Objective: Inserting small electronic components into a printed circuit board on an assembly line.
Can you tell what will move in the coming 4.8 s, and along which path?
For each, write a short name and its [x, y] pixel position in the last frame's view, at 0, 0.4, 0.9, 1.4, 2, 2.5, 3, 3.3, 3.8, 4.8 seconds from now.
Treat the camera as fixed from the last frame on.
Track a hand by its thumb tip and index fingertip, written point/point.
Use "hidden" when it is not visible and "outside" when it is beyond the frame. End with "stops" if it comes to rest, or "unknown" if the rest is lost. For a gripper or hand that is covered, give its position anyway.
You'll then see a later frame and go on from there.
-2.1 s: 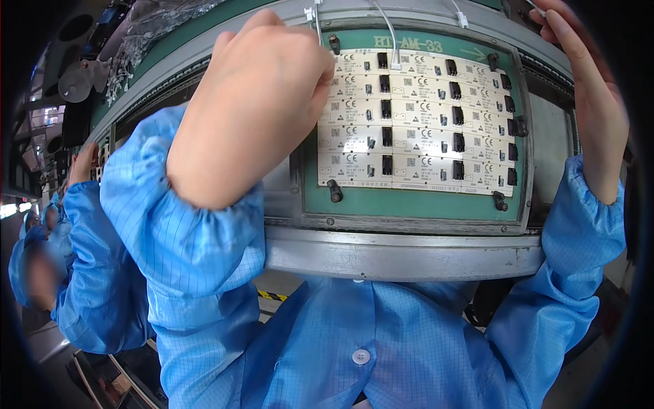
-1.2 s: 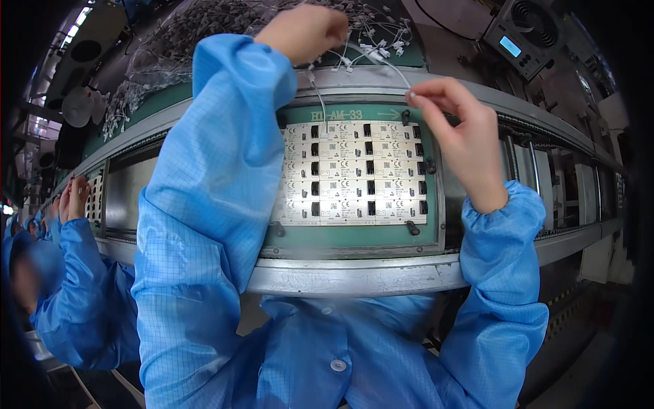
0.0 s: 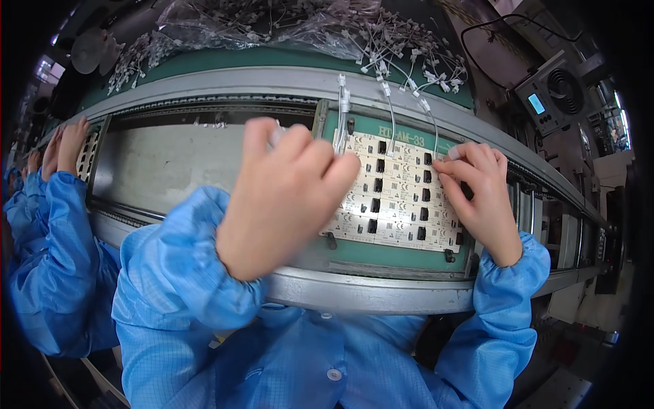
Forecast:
white cable with connector: [278, 135] [330, 137] stops
white cable with connector: hidden hidden [471, 86] [512, 110] [395, 135] stops
white cable with connector: hidden hidden hidden hidden hidden [389, 36] [333, 92] [335, 160] stops
white cable with connector: hidden hidden hidden hidden hidden hidden hidden hidden [445, 77] [471, 129]
left hand: [326, 179]/[334, 174] [320, 185]/[325, 182] [323, 184]/[332, 180] [323, 192]/[327, 183] [383, 69]/[378, 62] [384, 38]/[386, 32] [313, 137]/[324, 127] [324, 212]/[333, 205] [314, 203]/[322, 195] [317, 208]/[321, 206]
right hand: [450, 175]/[448, 167] [420, 93]/[427, 90] [487, 94]/[485, 87] [510, 141]/[507, 128] [395, 168]/[397, 162] [397, 178]/[394, 172] [411, 105]/[411, 93] [381, 65]/[381, 51] [458, 91]/[455, 87] [488, 100]/[471, 80]

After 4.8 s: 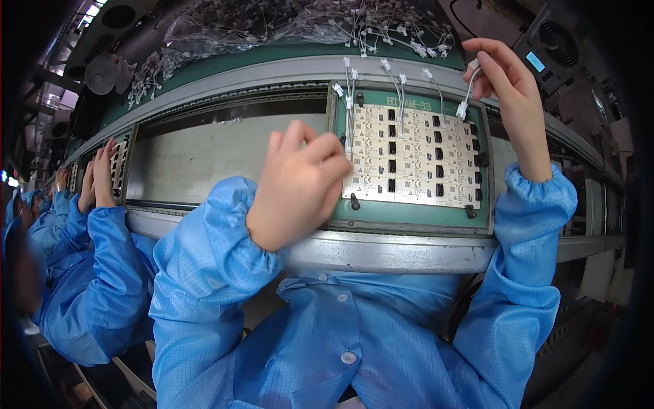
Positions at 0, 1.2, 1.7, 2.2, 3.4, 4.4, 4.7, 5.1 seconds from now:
white cable with connector: [470, 88] [483, 65] [451, 86] [442, 99] [442, 111] stops
white cable with connector: hidden [378, 39] [362, 46] [354, 51] [293, 130] [347, 146] [339, 145] [351, 158]
white cable with connector: hidden hidden hidden hidden hidden hidden outside [489, 35]
left hand: [340, 176]/[343, 173] [362, 47]/[360, 34] [355, 56]/[353, 55] [345, 64]/[349, 59] [321, 165]/[325, 157] [335, 188]/[340, 182] [332, 190]/[339, 184] [375, 112]/[381, 104]
right hand: [479, 57]/[460, 43] [473, 97]/[485, 99] [474, 110]/[477, 107] [455, 134]/[455, 129] [463, 128]/[451, 116] outside outside [525, 54]/[515, 40]

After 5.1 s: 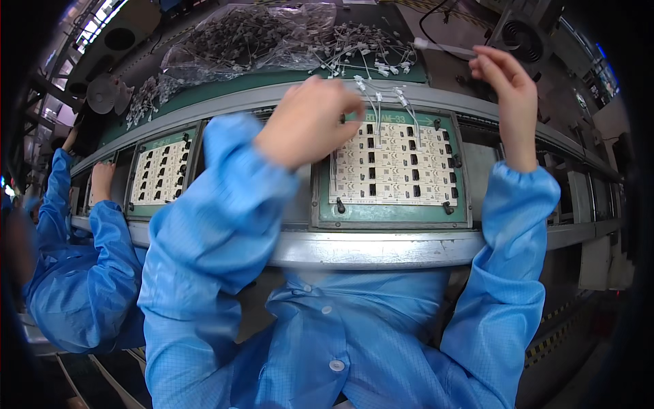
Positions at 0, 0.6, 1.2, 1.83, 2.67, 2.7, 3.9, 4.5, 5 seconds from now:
white cable with connector: [450, 49] [424, 136] stops
white cable with connector: hidden [400, 55] [357, 75] [398, 114] [385, 130] stops
white cable with connector: hidden hidden hidden [343, 66] hidden hidden [447, 125] [415, 143] [419, 147]
white cable with connector: hidden hidden hidden hidden hidden hidden hidden [328, 53] [328, 30]
left hand: [353, 127]/[358, 120] [397, 51]/[397, 45] [373, 122]/[366, 100] [379, 135]/[386, 123] [367, 160]/[367, 155] [366, 160]/[366, 155] [316, 75]/[315, 58] [323, 45]/[319, 41] [320, 4]/[322, 3]
right hand: [484, 60]/[475, 49] [429, 159]/[430, 154] [431, 167]/[429, 163] [360, 78]/[357, 71] [440, 47]/[434, 37] [442, 49]/[436, 39] [466, 152]/[460, 140] [429, 177]/[430, 174] [429, 178]/[431, 176]

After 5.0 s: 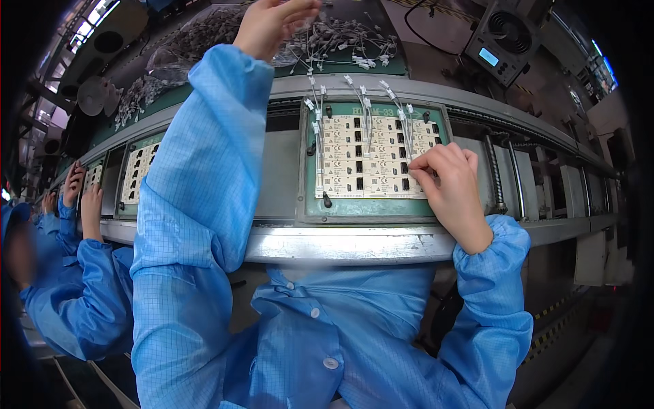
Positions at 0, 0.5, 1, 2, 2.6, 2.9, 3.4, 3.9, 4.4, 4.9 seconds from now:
white cable with connector: [311, 26] [371, 63] [381, 152] [371, 120] [367, 131] [368, 132] [369, 138] stops
white cable with connector: hidden hidden hidden [419, 38] [420, 75] [430, 85] [443, 132] [401, 147] [410, 154] [405, 151]
left hand: outside [364, 81]/[366, 70] [376, 191]/[379, 189] [357, 171]/[360, 167] [354, 170]/[355, 163] [361, 183]/[360, 178] [290, 66]/[296, 57] [293, 60]/[294, 55] [301, 52]/[303, 44] [323, 2]/outside
right hand: [418, 171]/[419, 169] [423, 176]/[418, 169] [390, 86]/[380, 70] [429, 17]/[437, 15] [423, 62]/[429, 51] [445, 60]/[434, 49] [477, 117]/[458, 108] [428, 172]/[434, 168] [428, 186]/[430, 182] [427, 187]/[428, 185]

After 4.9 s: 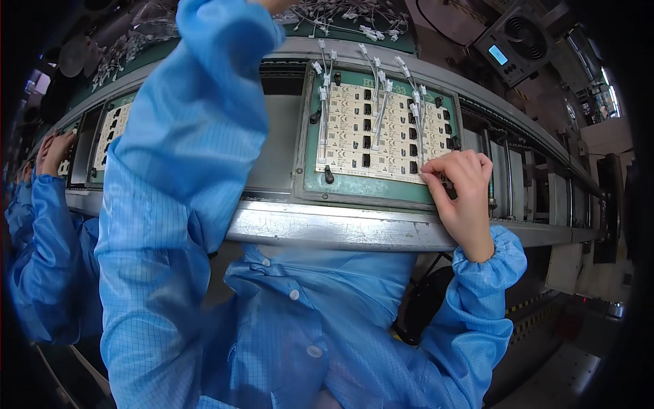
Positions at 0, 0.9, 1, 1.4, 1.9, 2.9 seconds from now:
left hand: outside [366, 166]/[374, 157] [366, 167]/[374, 159] [374, 179]/[372, 170] [422, 114]/[413, 77] [415, 104]/[408, 91]
right hand: [435, 177]/[437, 175] [433, 182]/[432, 176] [436, 183]/[435, 176] [455, 147]/[453, 138] [418, 69]/[406, 61] [448, 89]/[447, 80]

